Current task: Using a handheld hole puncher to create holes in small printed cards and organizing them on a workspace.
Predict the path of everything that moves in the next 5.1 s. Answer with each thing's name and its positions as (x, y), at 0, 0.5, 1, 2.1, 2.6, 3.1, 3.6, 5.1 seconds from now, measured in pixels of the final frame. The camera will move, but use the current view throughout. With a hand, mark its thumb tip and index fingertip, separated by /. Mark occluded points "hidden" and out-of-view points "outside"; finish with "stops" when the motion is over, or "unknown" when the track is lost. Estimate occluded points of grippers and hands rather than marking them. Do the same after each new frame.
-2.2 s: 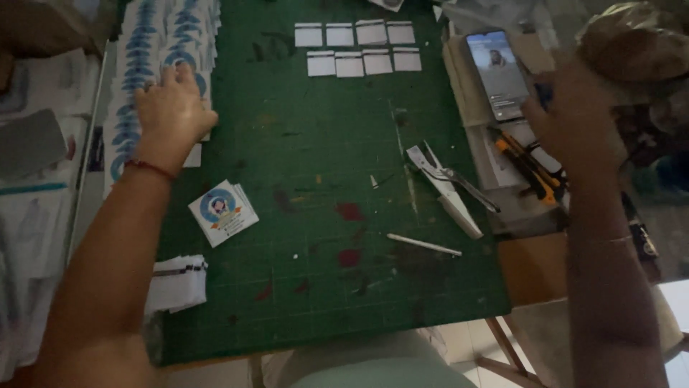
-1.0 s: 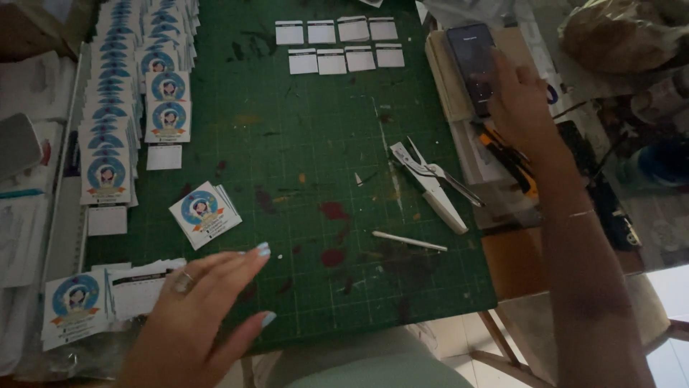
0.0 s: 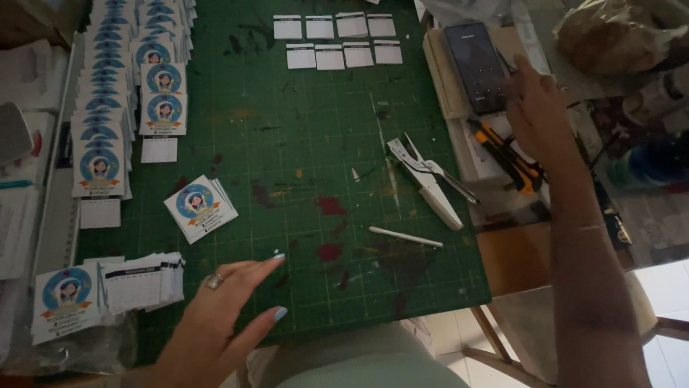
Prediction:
left hand: (277, 310)/(281, 255) (279, 310)/(284, 259) (280, 309)/(285, 259) (279, 311)/(283, 263) (271, 323)/(275, 272) (266, 344)/(289, 291) (310, 307)/(301, 255) (251, 352)/(252, 326)
right hand: (516, 98)/(519, 57) (510, 100)/(493, 56) (524, 112)/(524, 67) (487, 115)/(530, 63) (467, 183)/(478, 142) (452, 199)/(470, 158) (460, 200)/(470, 169) (208, 229)/(166, 189)

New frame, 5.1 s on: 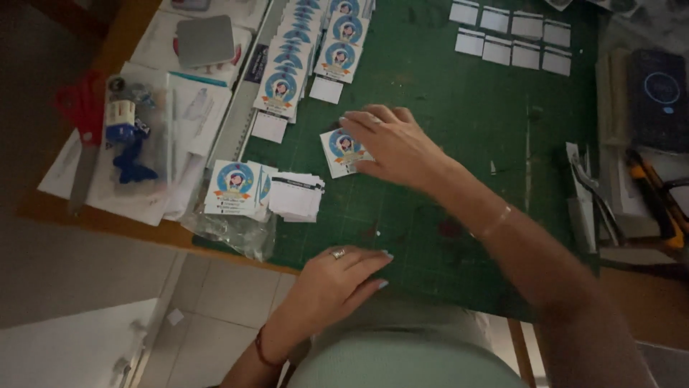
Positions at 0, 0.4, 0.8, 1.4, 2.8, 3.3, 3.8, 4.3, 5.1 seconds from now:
white craft knife: (512, 239) (512, 239) (512, 239) hidden (478, 81) (475, 66) (498, 74) (512, 176) (478, 252)
printed card with blue logo: (344, 150) (348, 146) (410, 184) stops
small white calendar pad: (469, 42) (469, 42) (469, 42) (469, 42) (474, 40) (476, 39) (490, 100) (509, 185) (468, 244)
left hand: (382, 282)/(389, 260) (380, 279)/(387, 259) (394, 261)/(404, 233) (410, 205)/(422, 161) (452, 38)/(479, 27) (459, 36)/(476, 28) (461, 28)/(461, 38) (504, 193)/(516, 181) (458, 247)/(467, 236)
right hand: (356, 167)/(338, 121) (346, 158)/(344, 121) (428, 172)/(421, 170) (487, 192)/(473, 172) (498, 100)/(497, 71) (487, 85)/(493, 56) (521, 91)/(518, 64) (546, 183)/(525, 192) (493, 260)/(486, 242)

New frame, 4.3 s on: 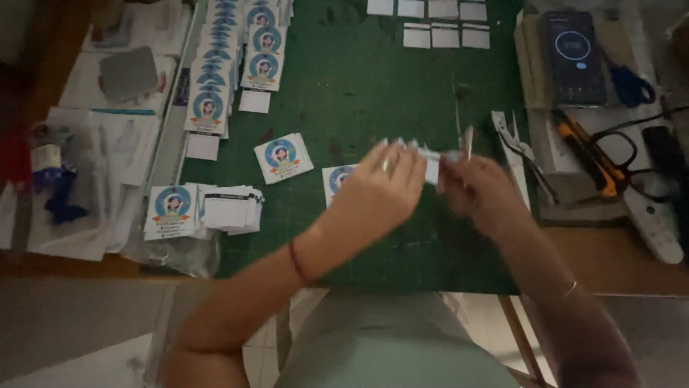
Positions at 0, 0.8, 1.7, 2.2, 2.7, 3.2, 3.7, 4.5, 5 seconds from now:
white craft knife: (444, 156) (426, 238) (426, 239) (434, 234) (442, 237) (441, 238) (425, 239) stops
printed card with blue logo: (338, 183) (338, 183) (338, 183) (338, 183) (348, 189) (349, 194) (390, 207) stops
small white calendar pad: (426, 167) (406, 231) (406, 233) (407, 233) (412, 232) (411, 232) (396, 243) (400, 250) (401, 252)
left hand: (412, 176)/(420, 163) (390, 235)/(398, 223) (394, 234)/(395, 233) (390, 236)/(393, 233) (338, 210)/(334, 168) (341, 209)/(341, 178) (382, 220)/(372, 190) (383, 219)/(372, 195) (380, 221)/(393, 207)
right hand: (455, 159)/(439, 171) (427, 242)/(418, 226) (427, 240)/(418, 228) (428, 237)/(427, 234) (431, 236)/(431, 236) (430, 236)/(426, 234) (415, 243)/(412, 249) (412, 248)/(413, 257) (415, 248)/(409, 253)

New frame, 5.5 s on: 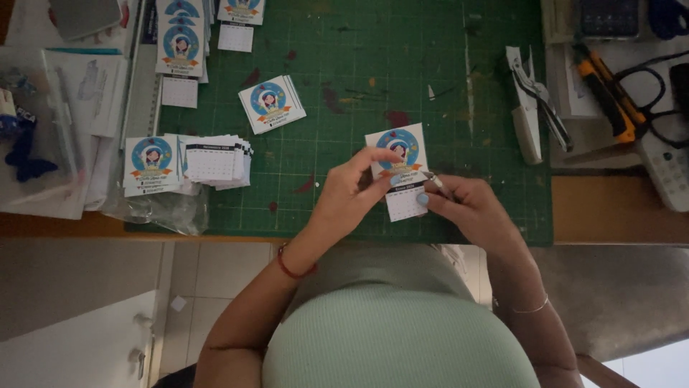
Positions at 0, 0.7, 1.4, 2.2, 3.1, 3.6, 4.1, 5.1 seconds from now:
metal plier stapler: (526, 103) (526, 103) (526, 103) (526, 103) (526, 103) (526, 103) (544, 93) (468, 197)
white craft knife: (440, 185) (442, 186) (438, 182) (465, 155) (460, 137) (481, 119) (490, 137) (490, 137)
printed card with blue logo: (397, 152) (396, 152) (399, 152) (410, 145) (397, 138) (374, 112) (370, 93) (356, 75)
small white calendar pad: (407, 203) (407, 202) (408, 199) (423, 193) (419, 181) (401, 156) (399, 139) (394, 125)
left hand: (388, 178)/(398, 155) (391, 179)/(398, 157) (387, 179)/(396, 156) (402, 169)/(380, 131) (400, 157)/(397, 171) (377, 134)/(371, 153) (372, 120)/(368, 142) (359, 103)/(361, 129)
right hand: (422, 197)/(415, 204) (422, 197)/(417, 205) (422, 195)/(416, 201) (433, 170)/(433, 174) (449, 156)/(442, 150) (495, 128)/(510, 114) (515, 123)/(557, 102) (464, 235)/(455, 190)

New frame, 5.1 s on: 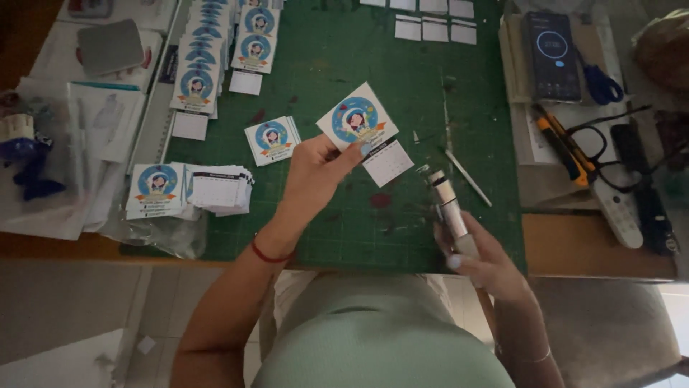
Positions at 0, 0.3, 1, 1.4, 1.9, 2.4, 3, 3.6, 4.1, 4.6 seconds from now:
metal plier stapler: (452, 218) (423, 225) (407, 205) (397, 202) (398, 202) (403, 203) (397, 209) (396, 198) (407, 170) (411, 187)
printed card with blue logo: (357, 120) (359, 121) (371, 131) (375, 137) (377, 138) (381, 136) (382, 140) (389, 123) (392, 97) (352, 89)
small white calendar pad: (388, 162) (389, 163) (398, 174) (398, 180) (398, 181) (401, 184) (401, 185) (406, 172) (404, 147) (371, 137)
left hand: (359, 143)/(359, 164) (364, 145)/(366, 163) (377, 153)/(374, 173) (378, 160)/(376, 180) (376, 161)/(374, 180) (379, 165)/(379, 177) (384, 172)/(377, 193) (431, 231)/(418, 199) (444, 205)/(425, 177) (345, 98)/(342, 95)
right hand: (448, 263)/(440, 222) (429, 271)/(426, 219) (419, 243)/(417, 199) (413, 238)/(412, 198) (420, 234)/(416, 205) (421, 233)/(417, 210) (421, 234)/(414, 209) (411, 228)/(409, 206) (407, 196)/(408, 180) (408, 214)/(418, 182)

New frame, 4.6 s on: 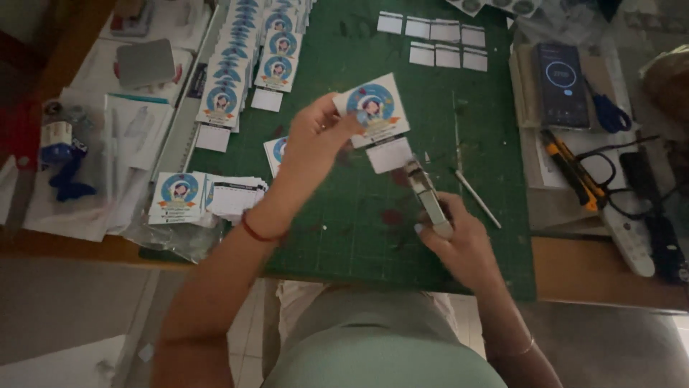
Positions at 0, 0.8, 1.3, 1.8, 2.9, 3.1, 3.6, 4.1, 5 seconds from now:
metal plier stapler: (428, 200) (432, 209) (428, 210) (428, 209) (508, 176) stops
white craft knife: (478, 199) (478, 199) (478, 199) (478, 199) (475, 186) (469, 141) (422, 47) (418, 32) (459, 111)
printed card with blue logo: (371, 109) (276, 71) (281, 74) (282, 68) (277, 56) stops
small white calendar pad: (389, 154) (265, 101) (266, 102) (265, 94) (265, 84) stops
small white calendar pad: (390, 23) (390, 23) (390, 23) (390, 23) (390, 23) (390, 23) (398, 25) (399, 25) (398, 5)
left hand: (365, 117)/(362, 114) (279, 65)/(258, 28) (269, 76)/(284, 49) (278, 66)/(288, 45) (367, 29)/(376, 22) (376, 26)/(394, 17) (381, 19)/(404, 5) (387, 19)/(403, 5) (390, 1)/(388, 7)
right hand: (419, 229)/(429, 199) (428, 235)/(435, 206) (426, 234)/(434, 202) (426, 233)/(436, 202) (486, 201)/(494, 200) (482, 162)/(489, 160) (440, 58)/(439, 53) (425, 48)/(428, 49) (471, 140)/(473, 135)

